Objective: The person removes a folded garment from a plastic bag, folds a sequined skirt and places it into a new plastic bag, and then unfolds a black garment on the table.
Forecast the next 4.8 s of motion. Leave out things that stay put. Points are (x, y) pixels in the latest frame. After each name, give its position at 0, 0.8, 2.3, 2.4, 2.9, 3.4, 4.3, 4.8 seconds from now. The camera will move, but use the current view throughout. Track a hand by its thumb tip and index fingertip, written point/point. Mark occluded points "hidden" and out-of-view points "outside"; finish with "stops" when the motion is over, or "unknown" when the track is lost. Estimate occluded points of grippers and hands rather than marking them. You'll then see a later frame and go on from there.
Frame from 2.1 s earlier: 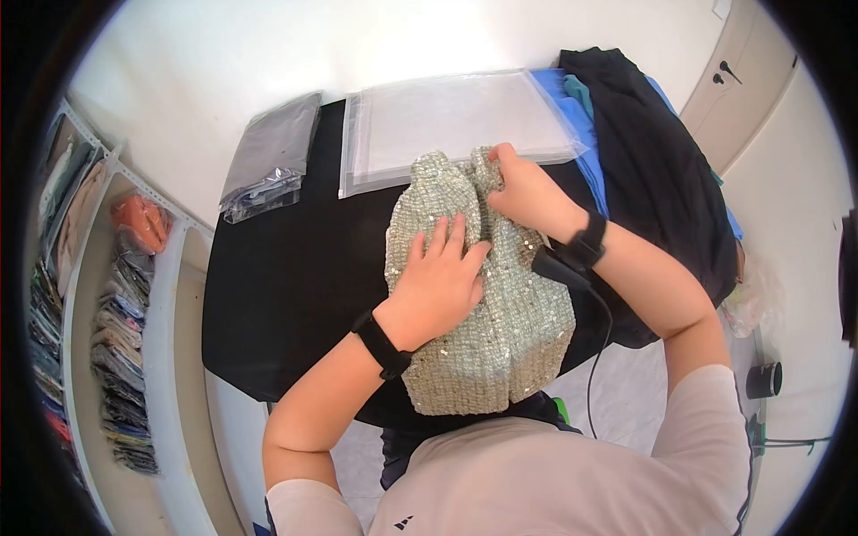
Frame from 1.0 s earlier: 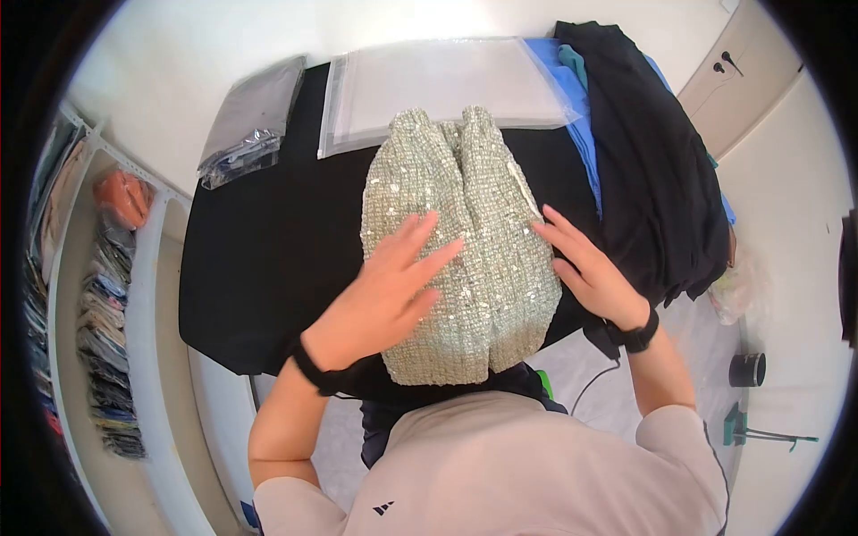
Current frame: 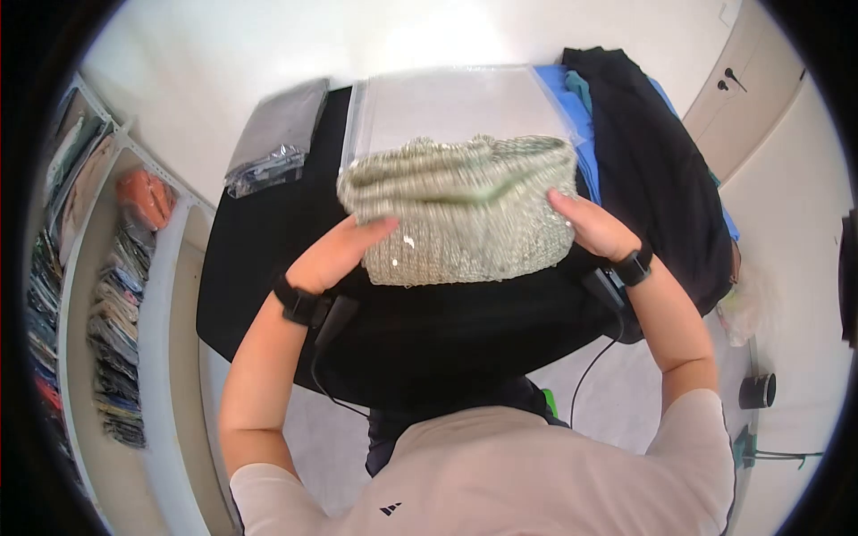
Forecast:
pale green sequined tweed garment: (460, 212) (462, 201) (450, 241) (444, 240) (454, 241) (449, 243) (452, 238) (444, 237)
left hand: (390, 218)/(402, 212) (396, 161)/(382, 171) (420, 299)/(438, 258) (414, 291)/(436, 259) (425, 324)/(443, 280) (426, 317)/(431, 268) (441, 303)/(433, 245) (413, 299)/(450, 271)
right hand: (549, 192)/(519, 195) (504, 143)/(498, 153) (499, 282)/(494, 239) (499, 280)/(495, 240) (542, 297)/(534, 280) (523, 261)/(497, 267) (478, 286)/(462, 281) (495, 283)/(497, 232)

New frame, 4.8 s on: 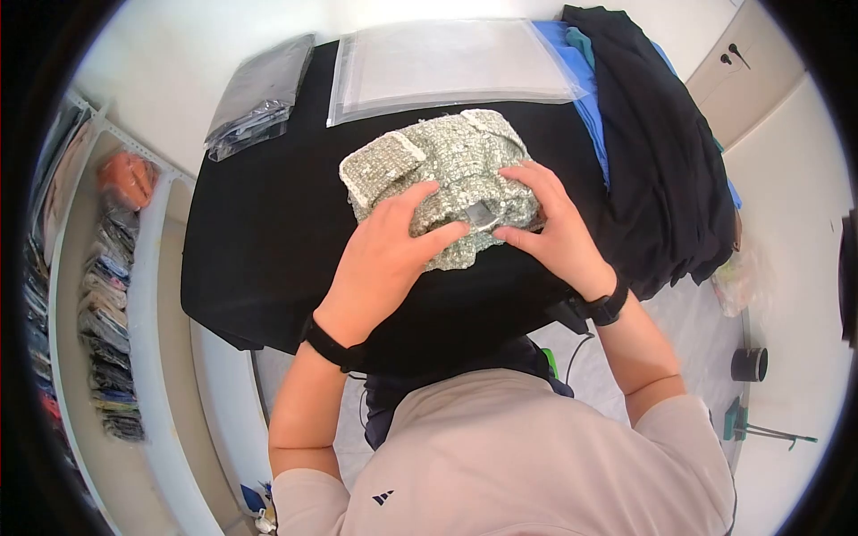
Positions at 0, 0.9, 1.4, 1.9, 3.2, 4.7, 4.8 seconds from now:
pale green sequined tweed garment: (446, 181) (451, 184) (444, 183) (441, 181) (444, 182) (644, 202) (653, 207)
left hand: (413, 251)/(455, 218) (451, 273)/(461, 217) (454, 273)/(467, 221) (444, 251)/(432, 201) (462, 259)/(488, 226) (413, 166)/(414, 141) (397, 203)/(398, 166)
right hand: (502, 233)/(506, 176) (542, 227)/(516, 228) (529, 185)/(487, 185) (523, 191)/(485, 198) (488, 200)/(482, 188) (679, 248)/(659, 220) (687, 258)/(667, 228)

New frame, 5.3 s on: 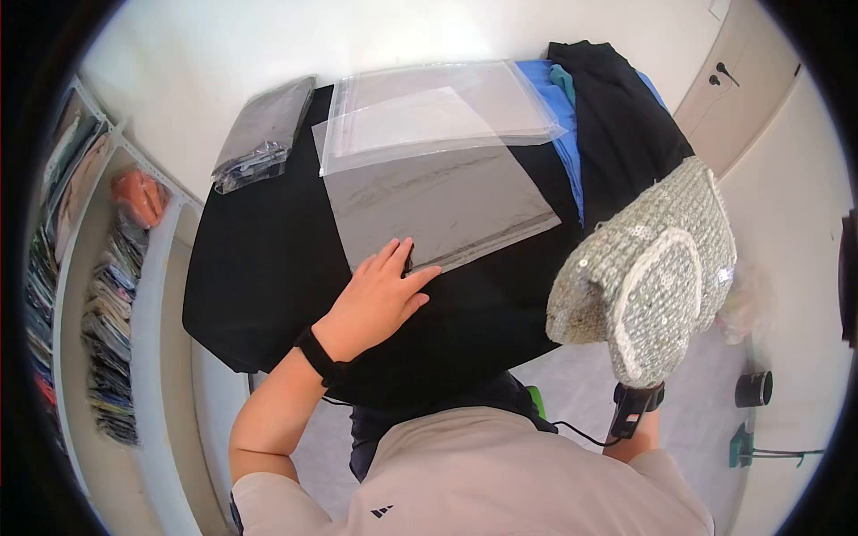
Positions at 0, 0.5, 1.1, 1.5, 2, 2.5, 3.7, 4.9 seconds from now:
pale green sequined tweed garment: (646, 272) (544, 308) (478, 324) (469, 334) (487, 252) (481, 249) (447, 238) (404, 197)
clear plastic bag: (426, 185) (421, 186) (420, 178) (425, 179) (388, 176) (392, 174) (381, 185) (389, 191)
left hand: (421, 297)/(434, 266) (397, 283)/(410, 265) (375, 267)/(399, 220) (364, 265)/(387, 211) (378, 273)/(398, 224) (379, 269)/(392, 220) (386, 310)/(386, 295) (476, 300)/(441, 254)
right hand: (661, 318)/(633, 294) (608, 332)/(582, 304) (546, 327)/(524, 298) (530, 312)/(501, 301) (546, 238)/(521, 229) (531, 239)/(510, 230) (498, 235)/(475, 231) (433, 190)/(416, 189)

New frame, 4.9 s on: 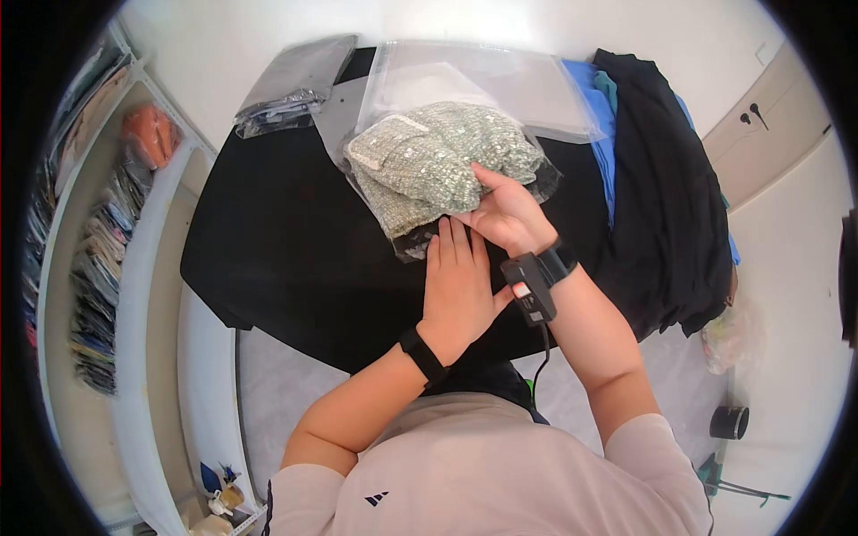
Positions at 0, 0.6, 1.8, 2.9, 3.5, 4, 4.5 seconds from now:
pale green sequined tweed garment: (442, 163) (444, 149) (464, 204) stops
clear plastic bag: (432, 154) (453, 168) (443, 175) (443, 175) (467, 236) (470, 219) (467, 206)
left hand: (501, 280)/(475, 228) (470, 324)/(463, 276) (325, 276)/(321, 278) (315, 294)/(316, 264) (348, 282)/(369, 267) (336, 245)/(356, 266) (355, 214)/(361, 247)
right hand: (476, 161)/(456, 159) (475, 160)/(462, 148) (601, 188)/(583, 200) (587, 290)/(591, 264) (577, 275)/(555, 270) (590, 251)/(571, 261) (591, 239)/(577, 253)

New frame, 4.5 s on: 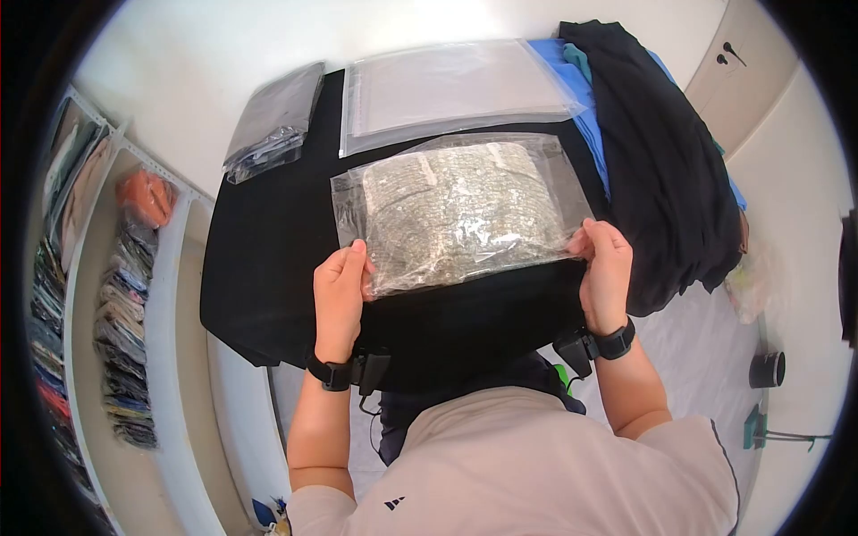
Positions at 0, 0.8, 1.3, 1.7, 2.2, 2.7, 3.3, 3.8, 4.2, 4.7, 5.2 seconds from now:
pale green sequined tweed garment: (459, 214) (459, 214) (459, 214) (452, 219) (450, 215) (446, 216) (441, 207) (443, 198) (444, 199) (442, 203) (438, 197)
clear plastic bag: (461, 214) (455, 216) (463, 219) (465, 220) (458, 216) (447, 218) (438, 198) (440, 193) stops
left hand: (357, 242)/(368, 271) (330, 271)/(355, 292) (353, 257)/(364, 278) (351, 256)/(364, 280) (413, 229)/(406, 177) (455, 258)/(447, 201) (452, 253)/(447, 205) (434, 229)/(448, 184) (432, 235)/(441, 194) unknown
right hand: (589, 221)/(578, 238) (615, 199)/(595, 222) (591, 207)/(584, 214) (456, 265)/(448, 220) (472, 245)/(462, 214) (488, 253)/(464, 219) (486, 247)/(462, 222) (497, 222)/(470, 202) (498, 219)/(472, 201) (494, 224)/(471, 208) (542, 210)/(524, 190)

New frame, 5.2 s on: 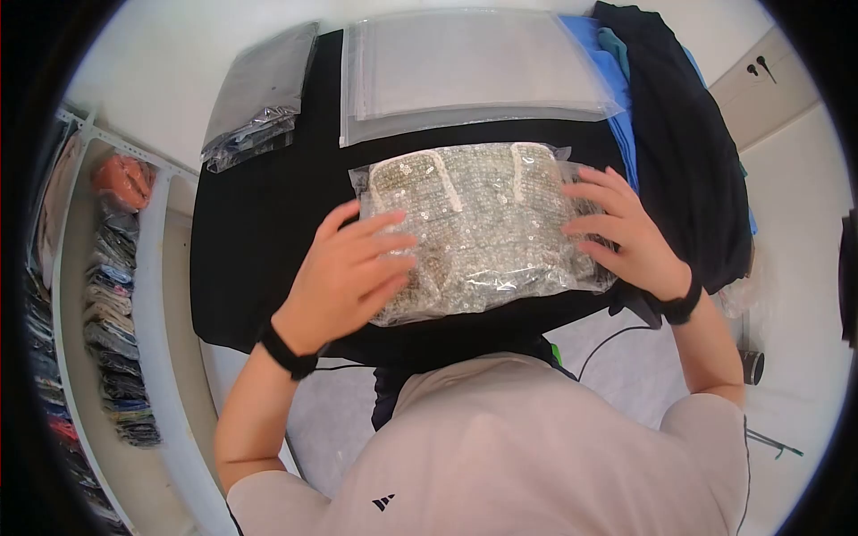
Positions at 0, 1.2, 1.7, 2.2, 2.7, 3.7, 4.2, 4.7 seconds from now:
pale green sequined tweed garment: (476, 230) (466, 231) (466, 228) (463, 230) (460, 236) (454, 240) (458, 246) (458, 238)
clear plastic bag: (479, 232) (469, 233) (469, 229) (466, 231) (462, 239) (455, 243) (460, 249) (460, 240)
left hand: (398, 292)/(410, 255) (344, 171)/(359, 195) (362, 191)/(362, 193) (360, 192)/(358, 192) (363, 240)/(367, 242) (330, 179)/(324, 174) (345, 227)/(335, 237) (359, 221)/(322, 197)
right hand: (585, 248)/(570, 225) (558, 146)/(550, 171) (549, 145)/(541, 124) (579, 134)/(570, 160) (553, 217)/(538, 224) (551, 229)/(553, 255) stops

